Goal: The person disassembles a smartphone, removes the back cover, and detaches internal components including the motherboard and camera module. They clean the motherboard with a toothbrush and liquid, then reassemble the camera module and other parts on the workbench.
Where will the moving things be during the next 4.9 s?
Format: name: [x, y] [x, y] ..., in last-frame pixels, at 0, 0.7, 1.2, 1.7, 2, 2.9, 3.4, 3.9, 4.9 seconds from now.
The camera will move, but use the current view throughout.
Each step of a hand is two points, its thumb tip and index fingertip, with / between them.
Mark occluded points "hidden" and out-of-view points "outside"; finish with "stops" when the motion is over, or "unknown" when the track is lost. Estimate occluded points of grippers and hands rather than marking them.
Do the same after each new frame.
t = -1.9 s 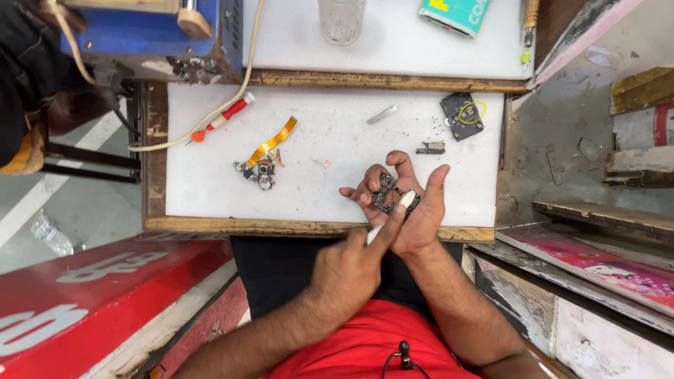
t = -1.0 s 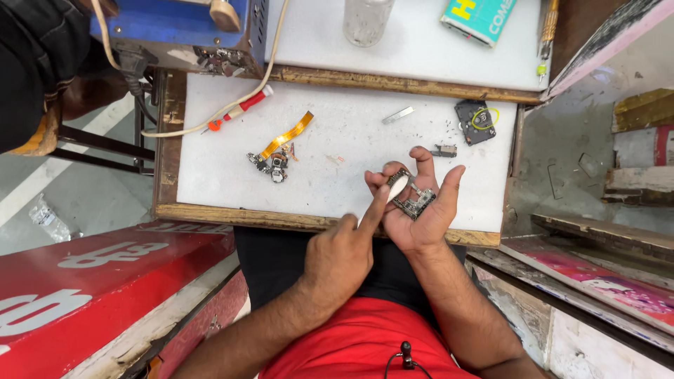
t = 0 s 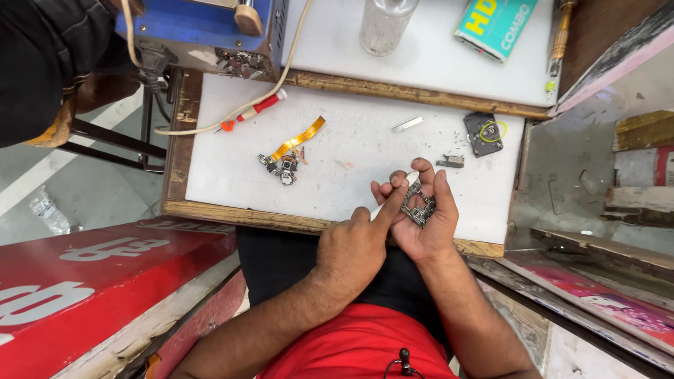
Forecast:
white toothbrush: [383, 206] [386, 229] [377, 217] [399, 242] [401, 244] [379, 216] [402, 242] [376, 211] [391, 223]
left hand: [372, 233]/[397, 193] [379, 251]/[405, 209] [380, 247]/[397, 217] [381, 251]/[407, 214] [382, 251]/[405, 215] [377, 244]/[395, 213] [384, 253]/[409, 214] [376, 241]/[397, 199] [387, 237]/[378, 239]
right hand: [445, 171]/[418, 167] [470, 170]/[434, 180] [470, 171]/[433, 179] [470, 170]/[433, 175] [470, 169]/[432, 171] [472, 173]/[436, 168] stops

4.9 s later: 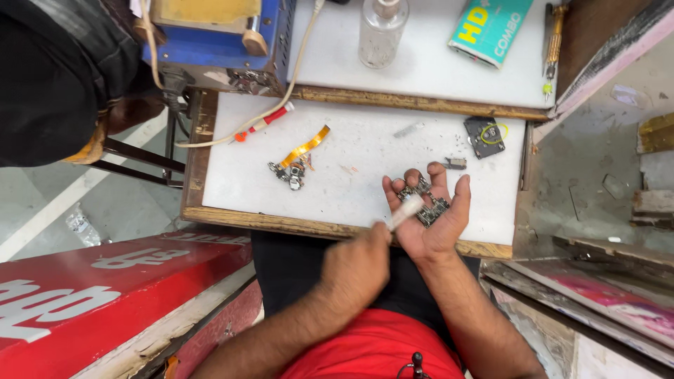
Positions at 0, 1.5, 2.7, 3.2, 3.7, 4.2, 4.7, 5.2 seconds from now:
white toothbrush: [390, 225] [388, 216] [366, 195] [380, 195] [385, 217] [386, 222] stops
phone motherboard: [424, 201] [426, 201] [397, 199] [424, 191] [431, 195] [435, 207] stops
left hand: [386, 239]/[377, 241] [388, 235]/[378, 234] [384, 214]/[380, 209] [377, 216]/[382, 177] [377, 246]/[405, 209] [379, 251]/[412, 217] stops
right hand: [466, 175]/[432, 172] [465, 176]/[432, 174] [447, 195]/[412, 169] [465, 163]/[437, 166] [460, 165]/[441, 158] [468, 180]/[452, 160] [476, 183]/[460, 162] [480, 181]/[461, 162]

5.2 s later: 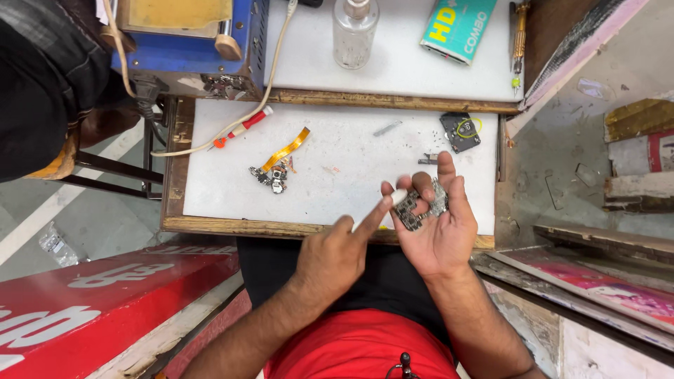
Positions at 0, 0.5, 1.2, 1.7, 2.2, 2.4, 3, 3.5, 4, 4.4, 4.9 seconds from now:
white toothbrush: [370, 221] [394, 233] [398, 224] [393, 243] [391, 244] [390, 228] [384, 229] [378, 244] [378, 228] [383, 236] [390, 230]
phone motherboard: [420, 204] [420, 200] [415, 198] [416, 205] [417, 209] [410, 206] [410, 227] [418, 217] [406, 224] [422, 211] [432, 207]
left hand: [369, 250]/[399, 217] [392, 251]/[413, 216] [395, 254]/[418, 215] [394, 257]/[412, 214] [392, 260]/[410, 216] [393, 259]/[409, 217] [382, 252]/[398, 215] [378, 257]/[395, 216] [380, 257]/[394, 215] [382, 260]/[400, 218] [392, 256]/[411, 216]
right hand: [461, 176]/[442, 158] [474, 178]/[431, 167] [466, 179]/[418, 186] [457, 183]/[411, 188] [454, 186]/[410, 191] [446, 191]/[406, 192] [448, 196]/[403, 175] [454, 188]/[411, 168] [450, 189]/[409, 173] [465, 178]/[428, 160] [481, 179]/[446, 162]

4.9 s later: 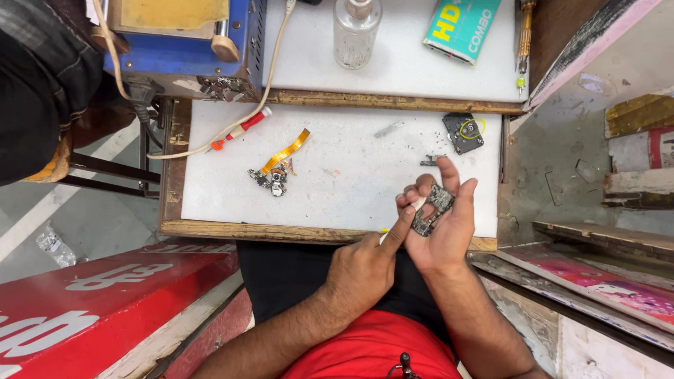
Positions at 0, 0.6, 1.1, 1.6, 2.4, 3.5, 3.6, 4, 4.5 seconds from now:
white toothbrush: [390, 233] [390, 238] [377, 201] [325, 188] [320, 187] [353, 179] [342, 173] [329, 182] [329, 182]
phone motherboard: [432, 210] [439, 204] [399, 195] [365, 196] [359, 192] [380, 196] stops
black plastic motherboard cover: [462, 133] [462, 133] [462, 133] [463, 134] [469, 143] [465, 153] [453, 157] [373, 186] [374, 208]
left hand: [391, 259]/[411, 219] [391, 259]/[414, 225] [386, 227]/[374, 192] [337, 193]/[344, 203] [330, 187]/[340, 197] [364, 190]/[353, 172] [354, 184]/[339, 159] [373, 198]/[374, 187] [369, 222]/[367, 214]
right hand: [481, 180]/[446, 163] [486, 181]/[457, 168] [436, 179]/[420, 166] [456, 164]/[462, 142] [493, 150]/[494, 130] [486, 173]/[492, 144] [473, 180]/[479, 150] [394, 207]/[391, 181] [390, 213]/[384, 206]

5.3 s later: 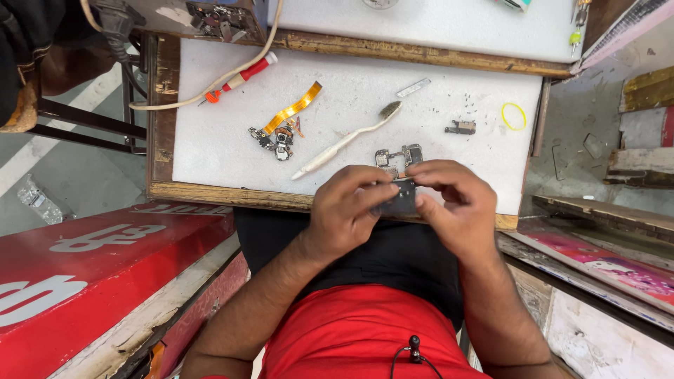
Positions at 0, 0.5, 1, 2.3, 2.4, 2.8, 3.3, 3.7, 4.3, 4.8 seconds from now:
black plastic motherboard cover: [396, 198] [398, 217] [393, 215] [390, 207] [390, 204] [385, 203] [392, 205] [388, 196] [389, 185] [381, 178]
left hand: [389, 202]/[392, 188] [395, 214]/[403, 217] [388, 215]/[395, 214] [387, 209]/[379, 215] [386, 205]/[373, 218] [384, 204]/[382, 193] [389, 206]/[385, 196] [387, 197]/[381, 193] [386, 182]/[379, 180] [375, 172]/[374, 173]
right hand: [418, 196]/[421, 179] [432, 220]/[436, 205] [427, 218]/[429, 202] [402, 220]/[419, 204] [401, 218]/[418, 202] [400, 212]/[414, 199] [401, 205]/[416, 193] [399, 198]/[414, 194] [402, 196]/[412, 187] [407, 197]/[405, 172]

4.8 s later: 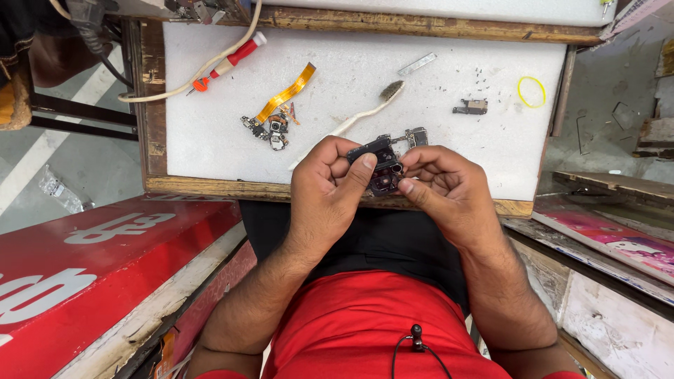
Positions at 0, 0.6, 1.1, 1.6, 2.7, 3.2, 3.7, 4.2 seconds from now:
black plastic motherboard cover: [377, 165] [379, 165] [379, 162] [374, 153] [406, 204] [416, 221] [413, 222] [389, 190]
left hand: [370, 159]/[369, 160] [370, 157]/[369, 157] [371, 155]/[368, 151] [367, 147]/[362, 147] [390, 221]/[388, 222] [403, 239]/[394, 244] [396, 241]/[392, 238] [371, 191]/[378, 174]
right hand: [406, 184]/[404, 158] [415, 179]/[412, 153] [412, 173]/[435, 168] [400, 168]/[408, 152] [434, 185]/[415, 172] [445, 205]/[425, 194] [456, 211]/[421, 185] [424, 198]/[420, 177]

